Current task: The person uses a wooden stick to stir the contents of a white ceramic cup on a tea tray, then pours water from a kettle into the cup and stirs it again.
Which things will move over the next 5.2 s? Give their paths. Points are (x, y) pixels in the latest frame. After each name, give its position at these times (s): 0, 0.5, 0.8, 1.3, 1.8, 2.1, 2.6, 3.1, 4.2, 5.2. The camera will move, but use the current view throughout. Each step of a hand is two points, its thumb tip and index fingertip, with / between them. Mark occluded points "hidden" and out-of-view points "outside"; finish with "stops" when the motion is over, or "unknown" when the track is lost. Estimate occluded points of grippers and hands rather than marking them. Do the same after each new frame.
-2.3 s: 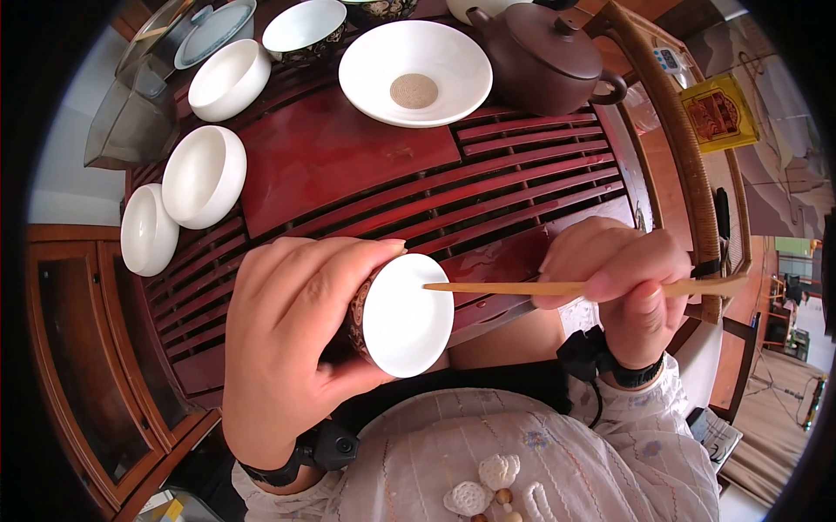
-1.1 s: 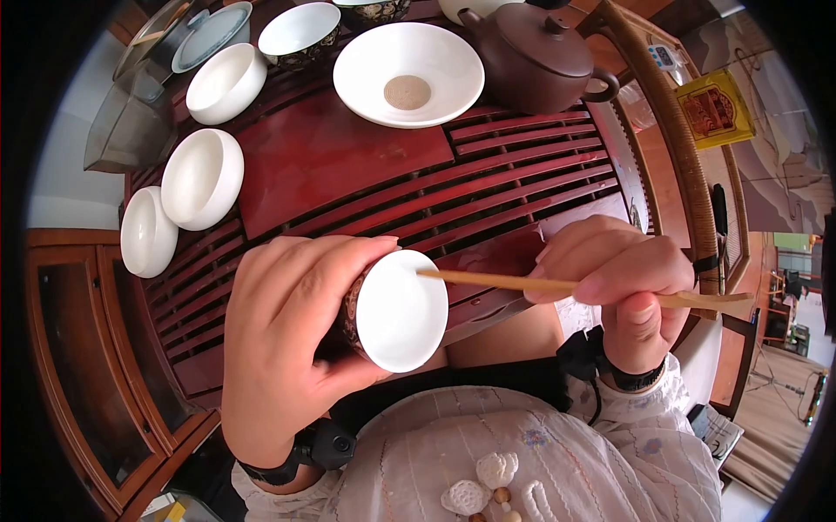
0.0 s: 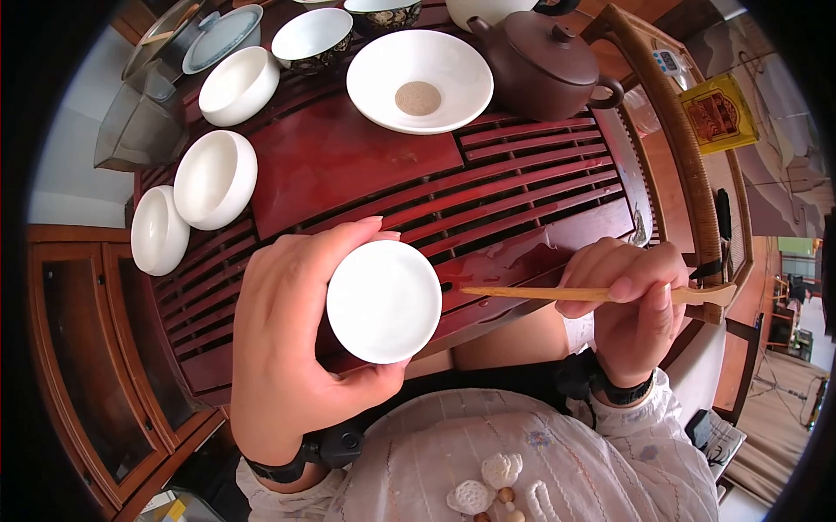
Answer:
patterned teacup with white interior: (384, 301) (386, 304) (387, 305) (395, 313) (386, 319) (392, 329) (396, 316) (396, 314) (403, 320) (405, 321)
thin wooden tea stick: (601, 295) (600, 296) (602, 292) (580, 334) (522, 384) (533, 383) (557, 375) (599, 319) (595, 367) (586, 373)
left hand: (363, 339)/(368, 227) (362, 340)/(371, 233) (382, 336)/(379, 238) (409, 347)/(380, 246) (406, 347)/(388, 248) (399, 346)/(402, 240) (411, 349)/(384, 251) (411, 348)/(377, 249) (408, 351)/(381, 254) (408, 352)/(385, 256)
right hand: (668, 294)/(616, 292) (669, 296)/(616, 294) (674, 293)/(622, 291) (638, 357)/(595, 337) (501, 430)/(482, 374) (512, 419)/(492, 369) (569, 431)/(542, 380) (664, 337)/(610, 320) (618, 413)/(576, 360) (598, 411)/(566, 364)

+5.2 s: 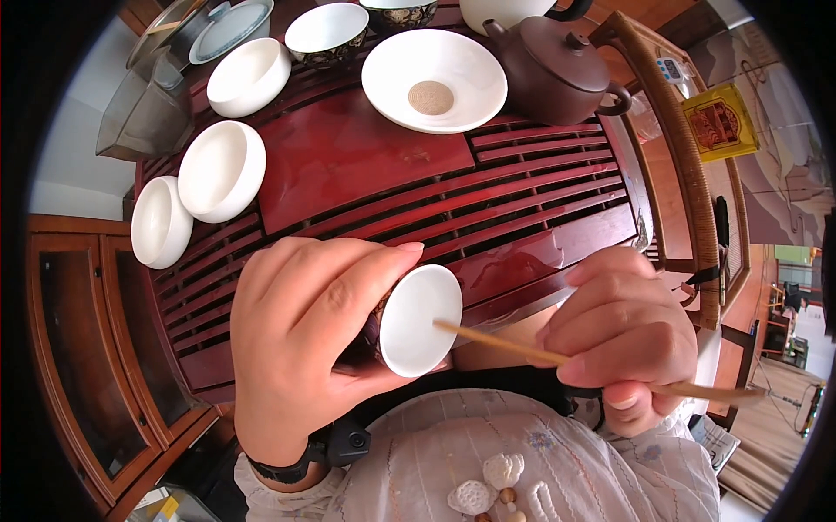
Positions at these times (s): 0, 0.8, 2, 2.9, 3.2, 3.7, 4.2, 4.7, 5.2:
thin wooden tea stick: (598, 372) (589, 366) (575, 367) (600, 332) (573, 362) (596, 364) (591, 364) (604, 359) (600, 341)
left hand: (416, 351)/(398, 255) (410, 344)/(402, 257) (417, 348)/(398, 255) (419, 349)/(392, 230) (414, 349)/(395, 252) stops
right hand: (611, 408)/(577, 364) (588, 404)/(569, 359) (561, 413)/(547, 371) (636, 386)/(591, 335) (545, 416)/(550, 368) (604, 433)/(580, 368) (602, 432)/(577, 367) (608, 421)/(582, 364) (629, 389)/(591, 341)

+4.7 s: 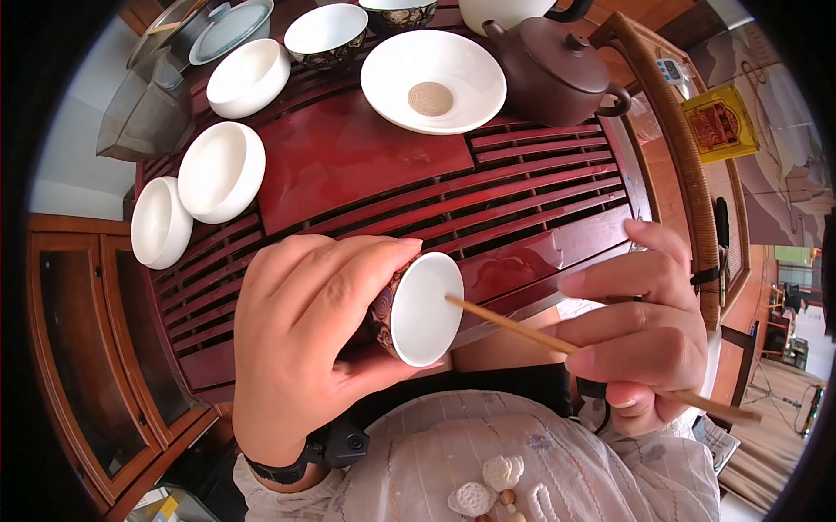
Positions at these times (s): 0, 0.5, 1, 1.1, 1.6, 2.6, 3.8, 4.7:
thin wooden tea stick: (602, 360) (598, 342) (586, 347) (583, 349) (609, 329) (601, 300) (596, 320) (556, 379)
left hand: (413, 352)/(394, 249) (411, 349)/(394, 249) (414, 351)/(394, 249) (414, 352)/(392, 247) (416, 351)/(383, 237) (418, 350)/(391, 240) (437, 355)/(386, 236) (425, 349)/(396, 251)
right hand: (606, 423)/(580, 365) (626, 390)/(589, 342) (605, 395)/(568, 349) (591, 404)/(562, 350) (650, 381)/(612, 326) (654, 334)/(603, 308) (652, 349)/(601, 319) (528, 412)/(532, 373)

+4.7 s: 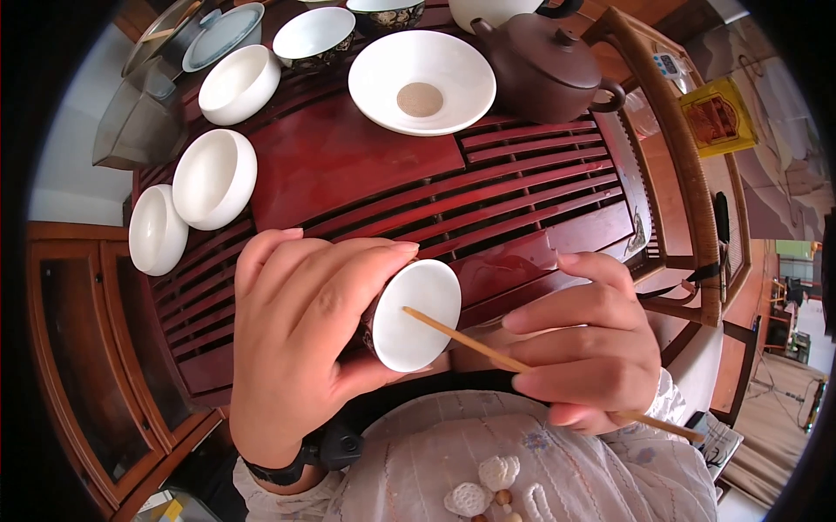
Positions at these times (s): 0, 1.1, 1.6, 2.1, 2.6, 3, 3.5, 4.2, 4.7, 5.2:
thin wooden tea stick: (550, 381) (597, 361) (600, 363) (597, 363) (600, 350) (600, 342) (591, 349) (588, 369) (575, 369) (587, 360)
right hand: (522, 415)/(525, 375) (619, 400)/(582, 360) (635, 400)/(589, 365) (635, 398)/(592, 366) (651, 385)/(600, 357) (655, 373)/(602, 349) (645, 380)/(594, 358) (643, 404)/(597, 380) (613, 405)/(572, 379) (609, 414)/(578, 370)

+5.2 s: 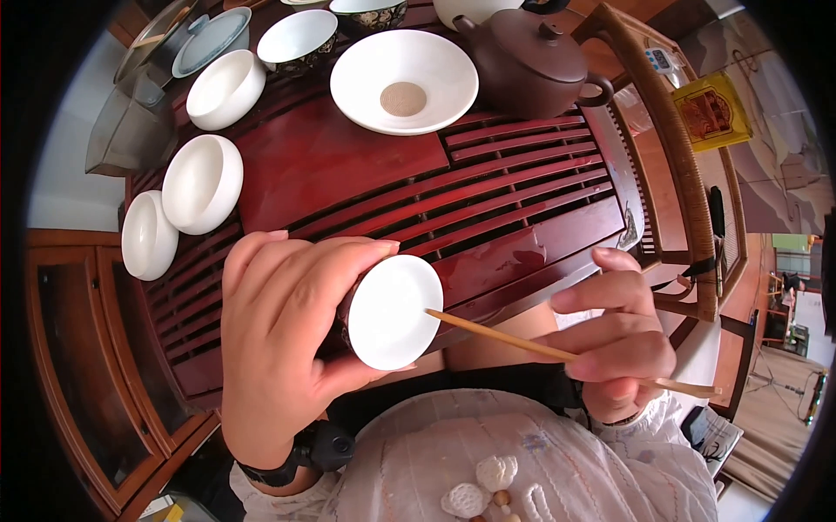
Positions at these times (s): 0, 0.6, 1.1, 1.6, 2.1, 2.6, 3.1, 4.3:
thin wooden tea stick: (573, 359) (576, 316) (589, 315) (584, 321) (583, 321) (584, 322) (584, 321) (550, 351)
right hand: (597, 415)/(564, 369) (631, 377)/(584, 325) (645, 371)/(602, 324) (645, 375)/(589, 328) (642, 374)/(584, 330) (640, 376)/(596, 329) (635, 368)/(588, 326) (586, 407)/(551, 356)

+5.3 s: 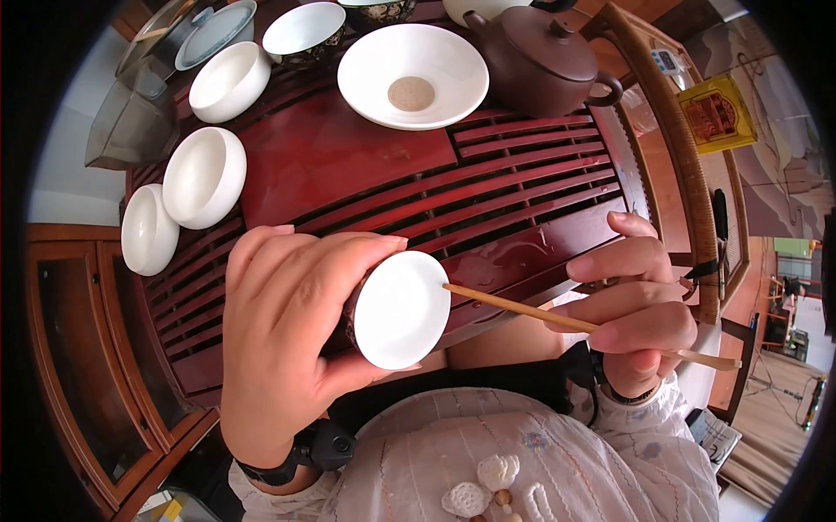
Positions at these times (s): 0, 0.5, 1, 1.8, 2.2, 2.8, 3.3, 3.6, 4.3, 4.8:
thin wooden tea stick: (592, 329) (536, 358) (496, 378) (481, 397) (479, 397) (472, 397) (494, 403) (542, 391) (493, 397) (487, 398)
right hand: (647, 376)/(597, 329) (523, 406)/(510, 356) (495, 446)/(496, 381) (465, 441)/(482, 399) (457, 417)/(478, 406) (450, 412)/(469, 408) (481, 407)/(492, 396) (557, 431)/(530, 384) (483, 437)/(489, 390) (465, 410)/(480, 396)

